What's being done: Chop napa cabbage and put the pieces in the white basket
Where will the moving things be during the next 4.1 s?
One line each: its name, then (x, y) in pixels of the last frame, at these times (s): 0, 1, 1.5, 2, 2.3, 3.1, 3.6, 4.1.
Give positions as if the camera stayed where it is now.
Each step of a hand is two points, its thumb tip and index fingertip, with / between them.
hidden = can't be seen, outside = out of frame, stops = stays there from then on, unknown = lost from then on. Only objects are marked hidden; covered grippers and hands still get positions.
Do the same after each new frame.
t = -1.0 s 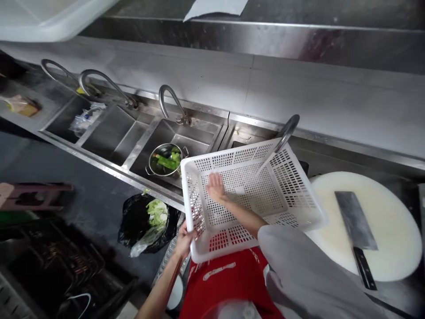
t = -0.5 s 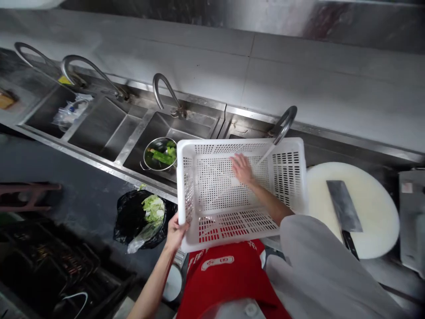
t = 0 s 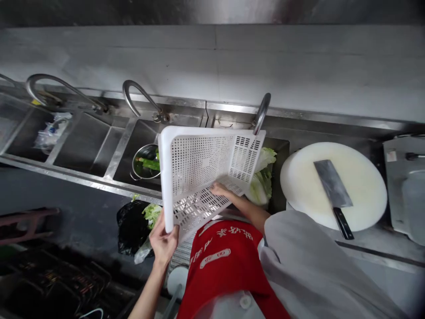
white perforated plastic basket: (206, 175) (194, 193) (219, 190) (210, 193) (213, 192) (227, 187) (224, 186) (217, 188)
left hand: (176, 225)/(173, 219) (173, 250)/(169, 244) (192, 247)/(187, 233) (187, 252)/(184, 248) (188, 250)/(184, 245) (192, 238)/(189, 229) (189, 242)/(186, 237) (189, 241)/(184, 232)
right hand: (210, 187)/(212, 188) (243, 113)/(227, 122) (216, 155)/(216, 158) (210, 156)/(211, 149) (215, 152)/(215, 148) (224, 154)/(230, 150) (192, 190)/(186, 186) (224, 152)/(224, 146)

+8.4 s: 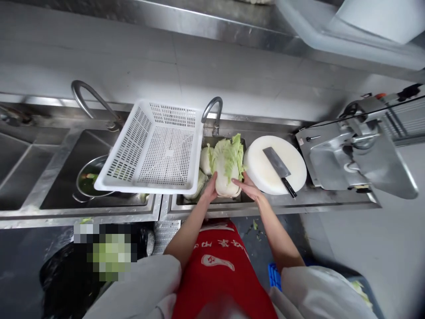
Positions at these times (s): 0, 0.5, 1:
napa cabbage head: (228, 167) (224, 172) (213, 155)
left hand: (216, 172)/(226, 173) (215, 172)/(226, 176) (203, 158)/(213, 158)

